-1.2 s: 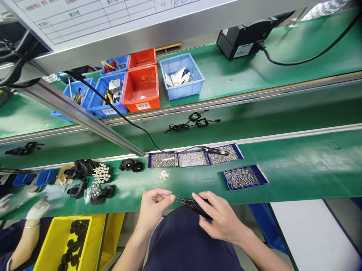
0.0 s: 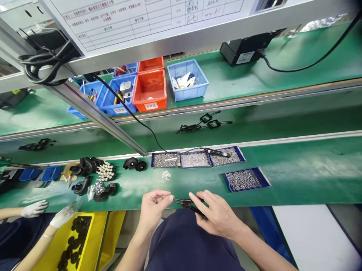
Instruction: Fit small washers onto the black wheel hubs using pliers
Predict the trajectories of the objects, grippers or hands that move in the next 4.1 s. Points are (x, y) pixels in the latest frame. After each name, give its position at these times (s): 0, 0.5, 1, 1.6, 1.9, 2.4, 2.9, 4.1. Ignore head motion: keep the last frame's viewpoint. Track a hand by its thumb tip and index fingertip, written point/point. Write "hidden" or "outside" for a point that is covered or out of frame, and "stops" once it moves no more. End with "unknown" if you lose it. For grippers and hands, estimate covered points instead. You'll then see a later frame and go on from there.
black pliers: (190, 205) (184, 196) (181, 191) (183, 193) (184, 195) (184, 191) (183, 187) hidden
black wheel hub assembly: (135, 164) (135, 164) (135, 164) (135, 164) (135, 164) (135, 164) (137, 169) (142, 196)
small metal washer: (173, 198) (168, 191) (167, 188) (167, 190) (168, 193) hidden hidden hidden
left hand: (174, 197)/(170, 196) (168, 190)/(166, 189) (166, 186)/(164, 185) (167, 187)/(164, 188) (168, 191)/(165, 192) (134, 159)/(133, 162) (128, 163)/(127, 164) (143, 204)/(140, 202)
right hand: (201, 210)/(189, 194) (196, 196)/(185, 187) (195, 192)/(183, 183) (196, 194)/(182, 185) (197, 196)/(182, 186) (196, 195)/(184, 182) (195, 191)/(183, 180) (145, 194)/(140, 186)

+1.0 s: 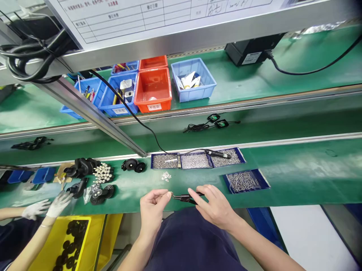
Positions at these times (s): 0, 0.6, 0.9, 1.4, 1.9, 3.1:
black wheel hub assembly: (133, 166) (133, 166) (133, 166) (133, 166) (136, 171) (141, 197)
left hand: (171, 193)/(167, 191) (172, 195)/(168, 194) (173, 199)/(169, 200) (135, 161)/(133, 164) (128, 165)/(126, 166) (142, 207)/(139, 205)
right hand: (201, 199)/(189, 189) (202, 201)/(188, 192) (202, 203)/(188, 192) (201, 201)/(188, 188) (199, 196)/(187, 185) (145, 197)/(140, 188)

